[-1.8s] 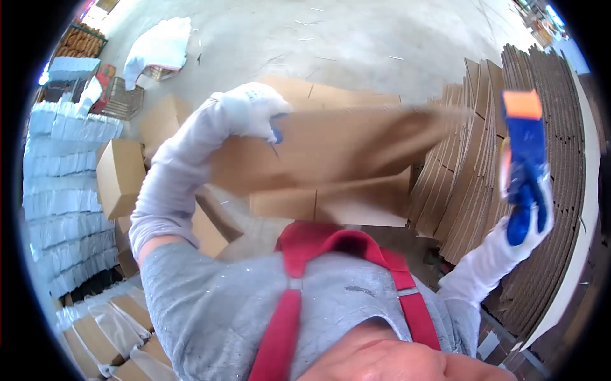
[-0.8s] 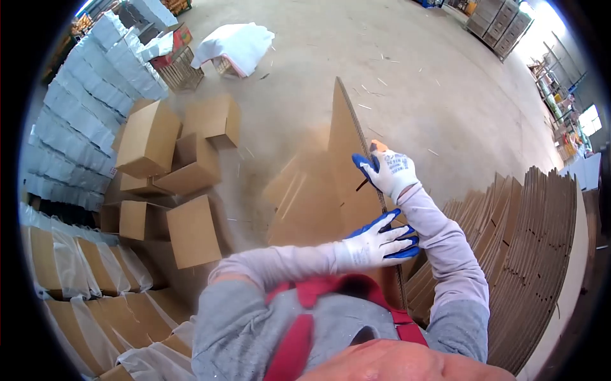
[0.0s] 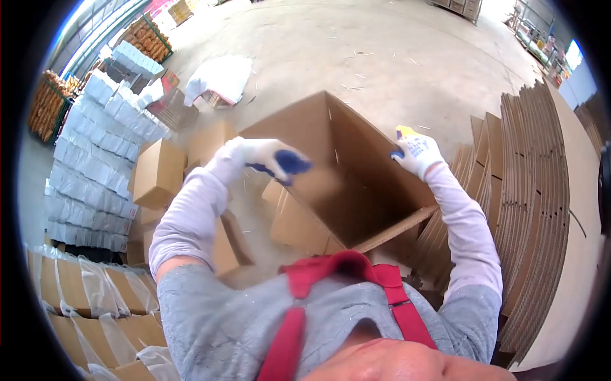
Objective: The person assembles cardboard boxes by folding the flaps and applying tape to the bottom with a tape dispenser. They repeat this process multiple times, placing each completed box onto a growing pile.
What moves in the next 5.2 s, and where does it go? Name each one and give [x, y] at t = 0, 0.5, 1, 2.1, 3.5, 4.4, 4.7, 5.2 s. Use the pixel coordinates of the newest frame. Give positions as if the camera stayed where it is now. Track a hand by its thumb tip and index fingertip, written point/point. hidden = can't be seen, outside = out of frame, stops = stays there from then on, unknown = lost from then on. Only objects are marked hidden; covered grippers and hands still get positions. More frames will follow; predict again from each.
blue and orange tape dispenser: [405, 137] [390, 129] [394, 129] [336, 163] [353, 195] [376, 247] [363, 240] [345, 230]
brown cardboard box: [339, 171] [326, 168] [341, 176] [339, 193] [343, 203] [341, 195] [314, 194] [163, 214]
left hand: [295, 190]/[301, 173] [320, 228]/[315, 221] [303, 131]/[290, 122] [302, 110]/[301, 104] [318, 120]/[306, 120] [301, 125]/[289, 121] [229, 158]/[224, 161] [319, 160]/[318, 146]
right hand: [393, 155]/[402, 150] [381, 143]/[387, 139] [378, 145]/[387, 144] [353, 187]/[349, 181] [372, 222]/[369, 214] [374, 244]/[372, 241] [351, 222]/[350, 222] [347, 234]/[346, 232]

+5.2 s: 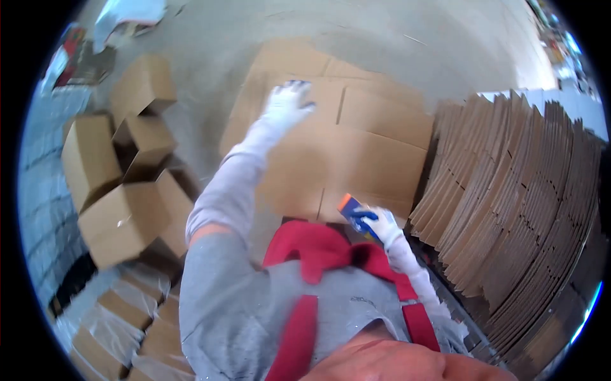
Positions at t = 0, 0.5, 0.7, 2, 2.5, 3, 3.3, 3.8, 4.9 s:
blue and orange tape dispenser: [355, 211] [394, 251] [454, 225] [465, 90] [468, 179] [469, 175] [468, 172] [474, 177] [432, 173]
brown cardboard box: [329, 152] [347, 154] [355, 157] [411, 208] [375, 211] [367, 201] [367, 196] [386, 210] [358, 174]
left hand: [310, 108]/[306, 84] [345, 105]/[346, 86] [342, 111]/[341, 84] [364, 265]/[371, 247] [402, 286]/[397, 252] [363, 265]/[357, 255] [358, 294]/[359, 263] [391, 101]/[413, 63] [319, 46]/[294, 18]
right hand: [360, 219]/[356, 212] [399, 258]/[398, 251] [454, 249]/[460, 236] [450, 104]/[456, 83] [452, 201]/[458, 184] [455, 199]/[459, 183] [454, 195]/[458, 178] [452, 200]/[458, 187] [408, 204]/[407, 194]

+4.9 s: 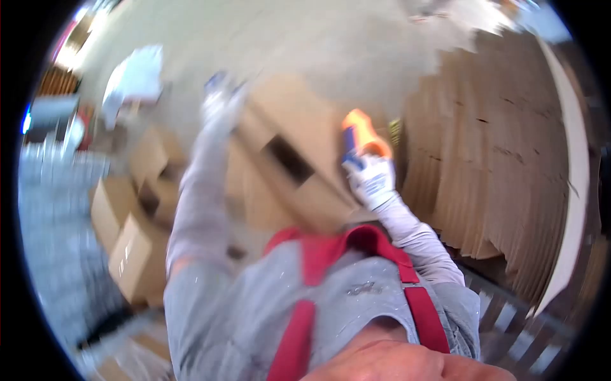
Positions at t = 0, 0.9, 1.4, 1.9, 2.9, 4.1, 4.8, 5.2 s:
blue and orange tape dispenser: [363, 141] [306, 151] [293, 139] [290, 145] [371, 221] [371, 248] [498, 76] [274, 100]
brown cardboard box: [291, 157] [305, 155] [300, 157] [310, 164] [309, 155] [188, 169] [184, 155] [181, 143]
brown cardboard box: [246, 195] [246, 195] [246, 195] [246, 195] [246, 195] [316, 165] [299, 185] [288, 169]
left hand: [244, 87]/[228, 76] [284, 135]/[279, 140] [242, 89]/[239, 86] [271, 87]/[258, 92] [267, 109]/[252, 94] [311, 131]/[308, 115] [296, 185]/[316, 169] [271, 177]/[273, 161]
right hand: [353, 174]/[349, 166] [327, 183]/[321, 175] [311, 162]/[304, 153] [308, 163]/[301, 155] [365, 217]/[366, 212] [376, 254]/[374, 251] [520, 135]/[510, 107] [274, 118]/[286, 105]

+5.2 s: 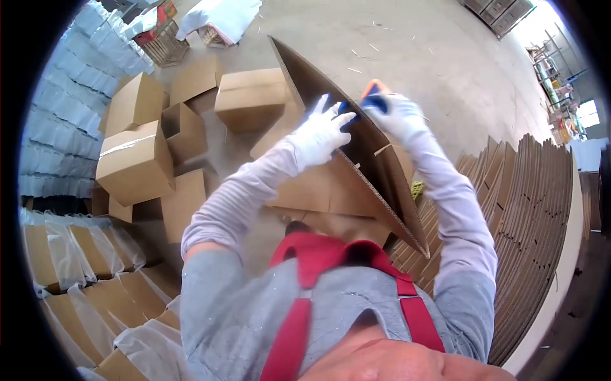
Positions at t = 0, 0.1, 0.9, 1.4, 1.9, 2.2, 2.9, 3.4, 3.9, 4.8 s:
blue and orange tape dispenser: [374, 95] [354, 96] [433, 155] [436, 158] [437, 155] [437, 161] [397, 155] [379, 126] [348, 139] [352, 128]
brown cardboard box: [353, 152] [341, 143] [368, 155] [371, 150] [363, 148] [368, 147] [347, 135] [333, 137] [336, 119] [336, 118]
left hand: [329, 153]/[340, 140] [342, 166]/[351, 157] [404, 258]/[402, 232] [336, 233]/[341, 230] [315, 191]/[314, 179] [363, 115]/[378, 94] [353, 83]/[346, 64] [342, 90]/[337, 76] [332, 71]/[333, 69] [323, 82]/[316, 81]
right hand: [368, 107]/[377, 105] [337, 110]/[352, 107] [419, 169]/[425, 167] [424, 170]/[430, 169] [418, 169]/[425, 168] [418, 173]/[425, 172] [379, 180]/[376, 167] [381, 160]/[383, 150] [352, 174]/[352, 163] [362, 152]/[358, 142]

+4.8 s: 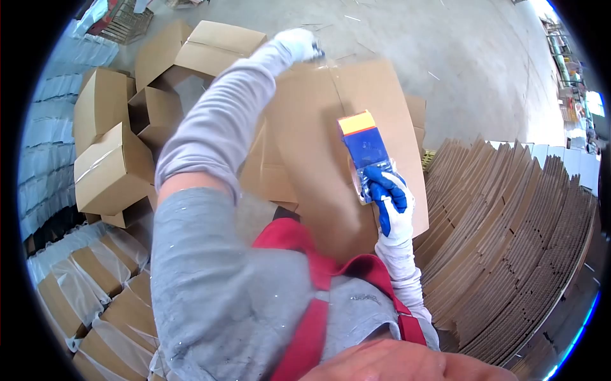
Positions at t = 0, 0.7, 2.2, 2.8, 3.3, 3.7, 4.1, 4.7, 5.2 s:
blue and orange tape dispenser: [365, 150] [383, 278] [329, 201] [349, 242] [423, 234] [525, 298] [396, 123] [444, 118] [442, 198]
brown cardboard box: [344, 152] [378, 209] [100, 69] outside stops
brown cardboard box: [265, 171] [265, 171] [265, 171] [327, 141] [340, 162] [396, 334] [351, 245] [398, 220] [367, 293]
left hand: [319, 55]/[309, 52] [355, 67]/[333, 55] [301, 116]/[297, 88] [306, 112]/[313, 89] [308, 109]/[319, 80] [342, 230]/[355, 222] [354, 215]/[384, 207] [351, 227]/[357, 208] [376, 307]/[376, 264]
right hand: [377, 192]/[372, 174] [388, 309]/[387, 300] [332, 205]/[327, 199] [354, 250]/[352, 244] [424, 254]/[430, 244] [506, 327]/[519, 314] [377, 122]/[386, 122] [428, 118]/[439, 106] [421, 213]/[429, 205]

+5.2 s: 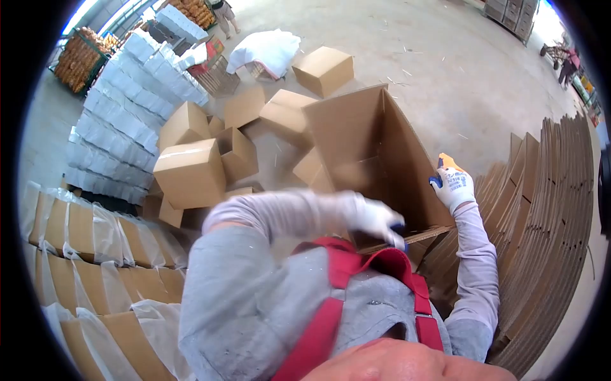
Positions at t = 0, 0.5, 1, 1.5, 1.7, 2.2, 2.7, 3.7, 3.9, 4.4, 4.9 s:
blue and orange tape dispenser: [446, 166] [449, 163] [453, 164] [454, 169] [459, 173] [430, 179] [403, 135] [379, 154] [381, 146] [378, 149] [398, 265]
brown cardboard box: [377, 167] [385, 165] [382, 157] [380, 164] [382, 166] [365, 163] [373, 171] [374, 153] [370, 152] [384, 164] [390, 188]
left hand: [401, 247]/[400, 219] [354, 251]/[358, 253] [376, 109]/[370, 93] [356, 114]/[354, 107] [361, 116]/[357, 109] [344, 105]/[338, 98] [386, 123]/[381, 110] [372, 137]/[373, 137] [365, 113]/[362, 111] [387, 123]/[374, 121] [408, 188]/[414, 167]
right hand: [432, 180]/[440, 177] [437, 177]/[443, 174] [439, 182]/[445, 173] [443, 189]/[449, 178] [449, 192]/[452, 178] [410, 201]/[410, 188] [405, 167]/[405, 153] [389, 178]/[385, 172] [387, 163]/[386, 153] [386, 165]/[384, 157] [400, 287]/[399, 276]

